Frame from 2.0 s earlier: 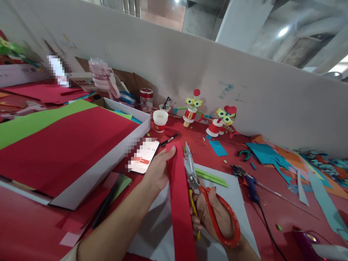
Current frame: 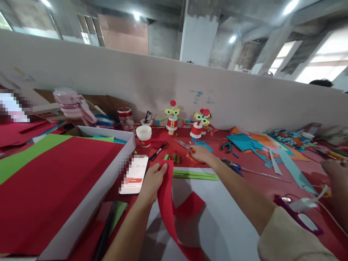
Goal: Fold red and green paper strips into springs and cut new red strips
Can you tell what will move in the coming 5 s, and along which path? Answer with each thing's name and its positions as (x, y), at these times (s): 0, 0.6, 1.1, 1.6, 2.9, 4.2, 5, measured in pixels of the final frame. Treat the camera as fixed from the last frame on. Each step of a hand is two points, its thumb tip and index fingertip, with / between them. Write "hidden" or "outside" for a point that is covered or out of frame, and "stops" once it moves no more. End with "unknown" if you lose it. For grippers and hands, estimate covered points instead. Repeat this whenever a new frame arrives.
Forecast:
long red paper strip: (167, 214) (180, 189) (195, 246) (201, 239) (186, 192) (184, 189) (185, 223)
shorter red paper strip: (177, 210) (180, 189) (198, 245) (201, 234) (186, 190) (193, 187) (193, 187)
thin green paper strip: (193, 177) (193, 177) (193, 177) (193, 177) (193, 177) (193, 177) (184, 178)
left hand: (171, 163)/(167, 167) (164, 164)/(158, 162) (182, 204)/(182, 193) (163, 189)/(179, 201) (173, 182)/(172, 182) (163, 168)/(166, 154) (186, 183)/(187, 171)

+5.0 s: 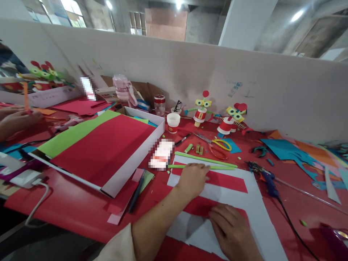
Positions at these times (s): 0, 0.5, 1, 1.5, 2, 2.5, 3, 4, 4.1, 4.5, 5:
long red paper strip: (204, 207) (200, 205) (204, 206) (210, 207) (210, 207) (210, 207) (207, 217) (214, 225) (213, 224) (212, 236) (213, 232)
shorter red paper strip: (217, 179) (217, 179) (217, 179) (217, 179) (217, 179) (217, 179) (217, 179) (217, 179) (217, 179) (208, 175) (222, 177)
thin green paper strip: (209, 167) (200, 167) (203, 170) (205, 165) stops
left hand: (208, 174)/(211, 164) (193, 168)/(193, 166) (192, 162)/(193, 163) (194, 163)/(194, 161) (195, 167)/(195, 168) (194, 178)/(198, 174) (193, 224)/(195, 215) (194, 242)/(200, 223) (198, 255)/(206, 235) (194, 250)/(204, 237) (195, 188)/(196, 184)
right hand: (216, 216)/(208, 214) (214, 219)/(207, 217) (213, 219)/(208, 220) (218, 199)/(218, 184) (221, 198)/(220, 186) (222, 209)/(221, 192) (237, 239)/(226, 227) (244, 240)/(235, 230) (232, 221)/(224, 210) (211, 187)/(206, 181) (196, 164)/(193, 161)

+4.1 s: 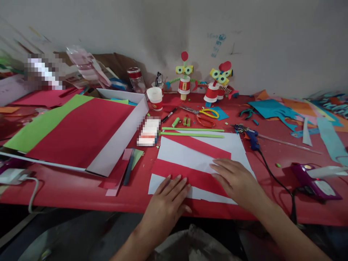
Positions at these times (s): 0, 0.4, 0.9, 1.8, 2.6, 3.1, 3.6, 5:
long red paper strip: (198, 179) (198, 188) (200, 185) (199, 187) (194, 186) (196, 186) (197, 181) (204, 179)
shorter red paper strip: (198, 146) (194, 142) (208, 142) (192, 145) (197, 145) stops
left hand: (187, 203)/(193, 189) (184, 200)/(191, 190) (182, 155)/(183, 152) (170, 184)/(174, 174) (171, 188)/(178, 176) (170, 177)/(177, 179) (165, 184)/(175, 184) (200, 186)/(202, 185)
right hand: (216, 175)/(209, 168) (198, 152)/(193, 148) (184, 135)/(181, 133) (187, 150)/(185, 147) (195, 184)/(190, 168) (207, 182)/(206, 179) (224, 189)/(209, 179) (220, 186)/(217, 184)

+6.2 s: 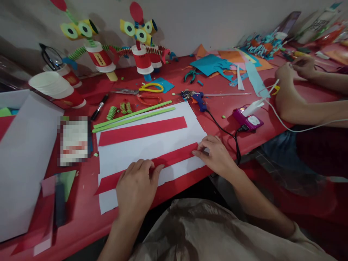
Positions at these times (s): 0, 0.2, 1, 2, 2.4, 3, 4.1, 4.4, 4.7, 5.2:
long red paper strip: (160, 162) (159, 162) (157, 163) (149, 166) (153, 165) (158, 164) (151, 167) (146, 171) (146, 170) (149, 170)
left hand: (160, 165)/(153, 171) (160, 165)/(153, 171) (155, 167)/(151, 171) (115, 183)/(116, 187) (104, 188)/(104, 192) (114, 205)/(121, 187) (174, 163)/(175, 149) (174, 165)/(178, 153) (175, 165)/(178, 154) (177, 165)/(181, 152)
right hand: (193, 151)/(199, 153) (193, 152)/(199, 153) (169, 185)/(166, 163) (170, 182)/(163, 164) unknown

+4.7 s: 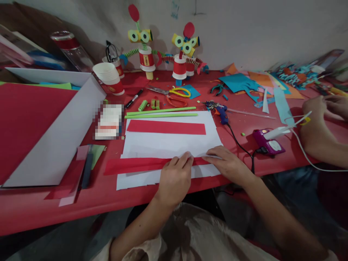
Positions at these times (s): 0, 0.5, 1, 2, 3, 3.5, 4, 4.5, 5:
long red paper strip: (160, 164) (163, 164) (167, 165) (160, 167) (151, 170) (150, 167) (166, 166) (159, 168) (158, 168)
left hand: (187, 167)/(192, 158) (189, 167)/(196, 156) (193, 163)/(194, 161) (188, 165)/(196, 156) (183, 165)/(186, 160) (172, 169)/(178, 162) (158, 173)/(165, 164) (130, 177)/(143, 169) (111, 186)/(125, 175)
right hand: (213, 160)/(201, 159) (210, 157)/(201, 155) (207, 154)/(203, 155) (210, 158)/(204, 156) (191, 179)/(191, 158) (184, 182)/(185, 158) (182, 182)/(182, 159) unknown

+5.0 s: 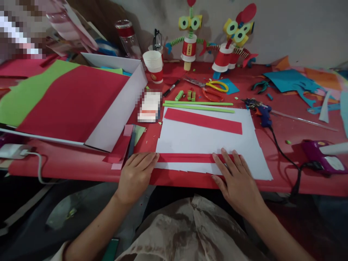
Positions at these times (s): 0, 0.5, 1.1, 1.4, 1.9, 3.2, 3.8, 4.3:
long red paper strip: (190, 158) (193, 159) (196, 157) (195, 158) (202, 157) (173, 106) (178, 117) (195, 114)
left hand: (149, 164)/(161, 157) (139, 173)/(150, 162) (180, 172)/(179, 154) (175, 173)/(173, 155) (175, 168)/(170, 152) (208, 104)/(213, 103) (210, 109)/(223, 105) (205, 116)/(204, 124)
right hand: (214, 175)/(213, 155) (214, 174)/(214, 155) (214, 174)/(214, 155) (225, 168)/(219, 154) (230, 163)/(227, 150) (223, 103)/(221, 106) (232, 97)/(227, 102) (223, 105)/(220, 103)

